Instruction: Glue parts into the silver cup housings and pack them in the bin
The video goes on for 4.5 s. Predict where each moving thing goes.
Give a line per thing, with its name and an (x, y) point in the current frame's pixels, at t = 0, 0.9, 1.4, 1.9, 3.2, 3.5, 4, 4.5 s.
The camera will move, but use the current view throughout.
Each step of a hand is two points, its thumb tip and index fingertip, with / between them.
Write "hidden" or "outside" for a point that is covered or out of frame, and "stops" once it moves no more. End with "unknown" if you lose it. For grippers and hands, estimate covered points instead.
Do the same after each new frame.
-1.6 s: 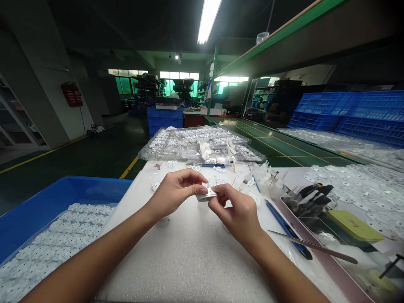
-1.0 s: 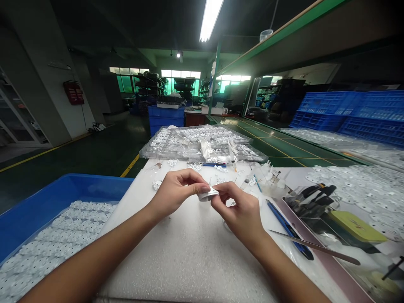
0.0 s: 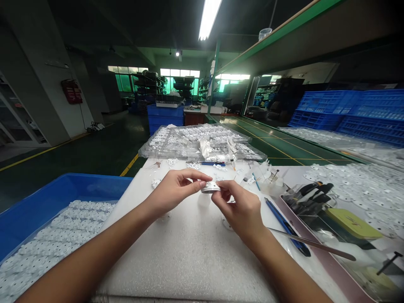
silver cup housing with white top: (210, 188) (208, 189) (204, 189) (205, 196) (206, 201) (206, 198) (204, 194) (208, 190)
left hand: (208, 182)/(213, 181) (207, 187)/(207, 182) (205, 179)/(209, 183) (199, 176)/(198, 168) (216, 160)/(213, 162) (198, 170)/(205, 171) (199, 189)/(204, 191) (205, 185)/(203, 187)
right hand: (219, 190)/(217, 189) (215, 191)/(214, 188) (213, 190)/(211, 189) (215, 198)/(212, 193) (220, 202)/(215, 204) (217, 199)/(214, 198) (214, 196)/(211, 193) (218, 193)/(215, 187)

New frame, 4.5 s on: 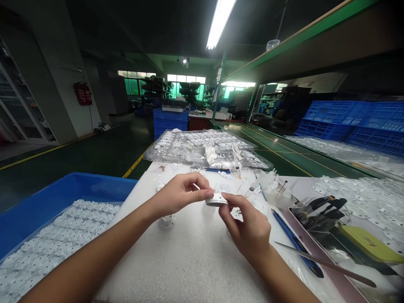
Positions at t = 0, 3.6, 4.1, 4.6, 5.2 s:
silver cup housing with white top: (216, 199) (212, 201) (214, 201) (199, 183) (197, 183)
translucent glue squeeze bottle: (212, 204) (212, 204) (212, 204) (212, 204) (219, 175)
left hand: (213, 194)/(210, 196) (206, 205)/(208, 203) (207, 206)/(210, 203) (200, 183)/(193, 179) (198, 180)/(189, 179)

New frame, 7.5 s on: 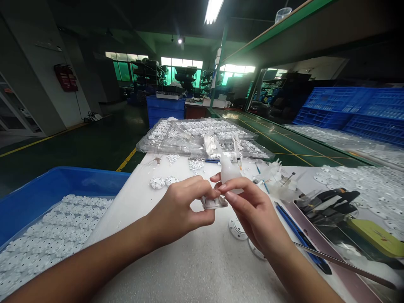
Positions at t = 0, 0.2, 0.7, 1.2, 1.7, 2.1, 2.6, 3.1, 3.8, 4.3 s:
silver cup housing with white top: (214, 202) (210, 204) (217, 207) (201, 182) (208, 195) (211, 199) stops
translucent glue squeeze bottle: (230, 173) (227, 176) (233, 175) (276, 190) (275, 200) (269, 198) (269, 198) (268, 198) (265, 198) (263, 213)
left hand: (207, 207)/(212, 205) (209, 208)/(213, 207) (210, 211)/(218, 209) (204, 178)/(193, 175) (211, 192)/(199, 190) (213, 195)/(202, 193) (214, 197)/(204, 194) (215, 198)/(204, 194) (213, 197)/(203, 194) (212, 196)/(203, 194)
right hand: (224, 196)/(221, 192) (221, 203)/(220, 196) (237, 195)/(228, 193) (264, 184)/(281, 172) (274, 189)/(296, 186) (265, 190)/(281, 185) (264, 191)/(281, 185) (264, 191)/(279, 184) (263, 193)/(280, 188) (252, 210)/(272, 215)

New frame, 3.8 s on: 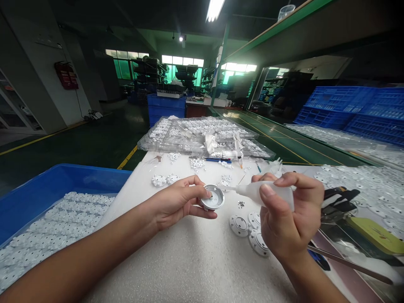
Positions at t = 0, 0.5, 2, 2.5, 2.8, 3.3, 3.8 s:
translucent glue squeeze bottle: (268, 194) (266, 207) (277, 175) (247, 180) (233, 182) (217, 185) (217, 185)
right hand: (265, 190)/(281, 185) (253, 206)/(274, 211) (274, 176)/(283, 166) (212, 194)/(218, 182) (218, 190)/(224, 183) (290, 174)/(297, 174) (378, 162)/(384, 162)

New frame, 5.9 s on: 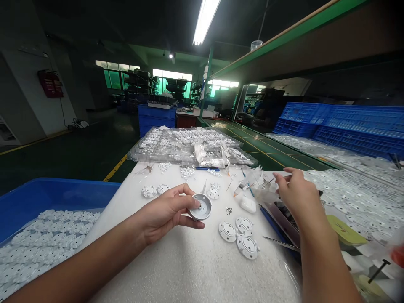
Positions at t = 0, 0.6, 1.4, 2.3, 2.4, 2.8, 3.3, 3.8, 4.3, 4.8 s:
silver cup housing with white top: (199, 206) (203, 203) (197, 234) (207, 222) (207, 221) (209, 216) (205, 205) (205, 209) stops
left hand: (203, 202)/(192, 199) (206, 203)/(195, 198) (211, 175)/(208, 175) unknown
right hand: (275, 173)/(283, 170) (208, 206)/(205, 196) (209, 231)/(198, 227) (221, 227)/(210, 213) (222, 225)/(210, 212) (222, 219)/(212, 209) (217, 208)/(209, 202) (212, 211)/(207, 214) stops

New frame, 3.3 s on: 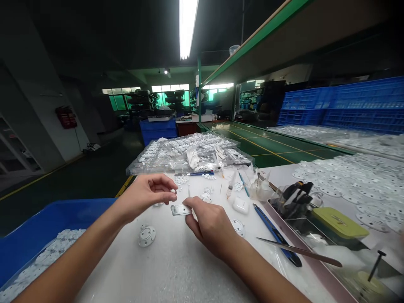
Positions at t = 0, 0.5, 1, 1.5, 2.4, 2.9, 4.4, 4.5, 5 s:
silver cup housing with white top: (181, 209) (180, 213) (178, 215) (178, 215) (178, 214) (178, 214) (182, 219) (183, 219) (184, 214)
left hand: (178, 194)/(175, 189) (182, 208)/(177, 210) (180, 206)/(173, 210) (179, 207)/(174, 210) (177, 209)/(178, 210) (177, 209)/(178, 207) (215, 182)/(213, 180) stops
right hand: (193, 210)/(185, 206) (188, 214)/(185, 217) (186, 216)/(181, 217) (185, 215)/(183, 216) (186, 213)/(182, 214) (186, 212)/(182, 213) (192, 215)/(199, 226) (192, 215)/(199, 226) (195, 212)/(199, 222)

